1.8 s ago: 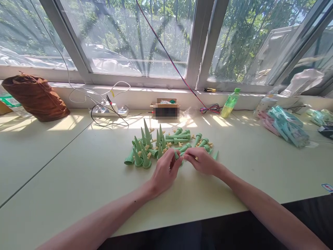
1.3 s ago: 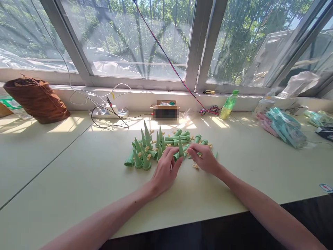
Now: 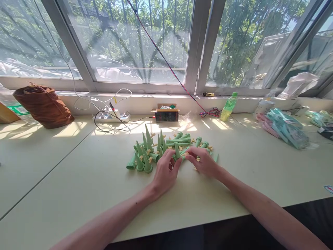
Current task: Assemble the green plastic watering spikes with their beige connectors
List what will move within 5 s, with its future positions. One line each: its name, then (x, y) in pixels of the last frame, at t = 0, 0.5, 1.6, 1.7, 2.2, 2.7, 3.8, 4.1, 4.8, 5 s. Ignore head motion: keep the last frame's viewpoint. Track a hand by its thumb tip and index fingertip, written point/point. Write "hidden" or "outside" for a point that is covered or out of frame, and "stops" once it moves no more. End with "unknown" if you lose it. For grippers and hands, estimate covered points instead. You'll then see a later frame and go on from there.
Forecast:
right hand: (185, 155)/(188, 160) (187, 153)/(195, 164) (185, 156)/(182, 153) (185, 155)/(182, 154) (186, 154)/(187, 160) (187, 154)/(193, 162) (184, 157)/(187, 160) (185, 156)/(191, 162) (185, 156)/(183, 152) (184, 156)/(181, 153)

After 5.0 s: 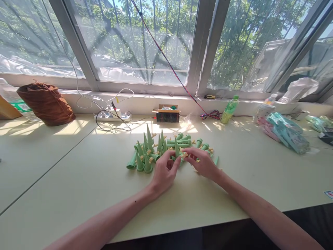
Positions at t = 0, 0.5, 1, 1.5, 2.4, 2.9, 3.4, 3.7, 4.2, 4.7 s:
green plastic watering spike: (177, 151) (178, 151) (180, 153) (181, 156) (181, 157) (183, 161) (184, 160) (185, 155) (183, 157) (185, 159)
left hand: (181, 158)/(178, 159) (182, 158)/(179, 160) (182, 159)/(181, 159) (181, 160)/(183, 158) (179, 155)/(178, 151) (182, 159)/(180, 151) (182, 163)/(180, 152) (183, 161)/(180, 151) (183, 163)/(183, 158) (176, 155)/(178, 169)
right hand: (185, 157)/(181, 154) (185, 158)/(181, 157) (185, 158)/(184, 162) (186, 157)/(189, 165) (188, 155)/(186, 158) (188, 154)/(189, 160) (190, 154)/(194, 162) (192, 151)/(194, 160) (190, 154)/(194, 164) (192, 154)/(192, 161)

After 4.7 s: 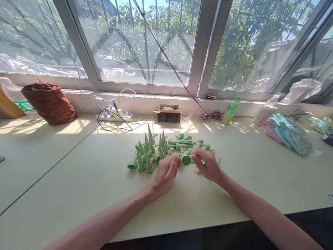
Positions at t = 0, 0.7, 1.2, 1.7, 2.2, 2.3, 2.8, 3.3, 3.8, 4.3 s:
left hand: (177, 156)/(179, 169) (184, 161)/(183, 160) (183, 164)/(186, 156) (182, 158)/(180, 170) (185, 161)/(178, 168) (185, 161)/(180, 167) (185, 164)/(185, 161) (180, 158)/(181, 163) (181, 157)/(175, 172) (186, 164)/(185, 160)

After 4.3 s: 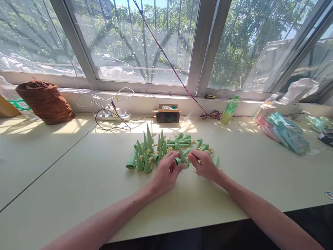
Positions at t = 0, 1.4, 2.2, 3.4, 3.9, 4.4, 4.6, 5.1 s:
green plastic watering spike: (183, 158) (186, 160) (187, 164) (184, 163) (183, 159) (184, 159) (184, 156) (186, 162)
left hand: (185, 163)/(184, 159) (183, 159)/(173, 173) (188, 166)/(185, 165) (179, 158)/(174, 174) (185, 163)/(179, 168) (184, 166)/(187, 158) (183, 163)/(185, 154) (183, 159)/(179, 173)

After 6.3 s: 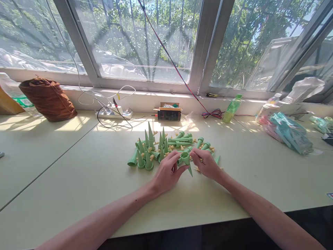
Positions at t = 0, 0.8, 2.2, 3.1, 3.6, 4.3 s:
left hand: (188, 166)/(187, 160) (180, 157)/(179, 164) (187, 166)/(187, 160) (184, 164)/(189, 157) (182, 160)/(185, 155) (183, 156)/(178, 162)
right hand: (191, 152)/(198, 162) (195, 151)/(194, 159) (189, 153)/(198, 161) (191, 153)/(198, 162) (191, 150)/(196, 160) (188, 156)/(186, 157)

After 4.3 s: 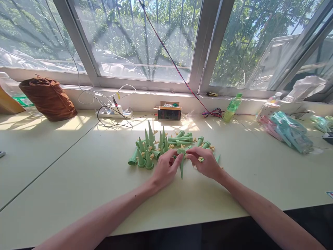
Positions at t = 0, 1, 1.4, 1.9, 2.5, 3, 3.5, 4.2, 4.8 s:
green plastic watering spike: (182, 159) (182, 157) (182, 155) (183, 158) (182, 156) (183, 159) (181, 162) (176, 166) (177, 158)
beige connector: (185, 156) (187, 153) (188, 153) (188, 154) (188, 156) (187, 155) (185, 158) (184, 160) (183, 163)
left hand: (183, 155)/(178, 162) (180, 152)/(179, 161) (182, 154)/(179, 161) (184, 157)/(180, 160) (182, 158)/(175, 163) (185, 156)/(185, 155) (185, 156)/(187, 151) (184, 160)/(188, 159) (172, 147)/(184, 154)
right hand: (188, 155)/(186, 156) (189, 153)/(184, 153) (189, 153)/(186, 155) (188, 154)/(188, 158) (187, 154)/(190, 162) (187, 155)/(191, 162) (186, 156)/(197, 166) (183, 162)/(194, 172) (185, 164)/(184, 167)

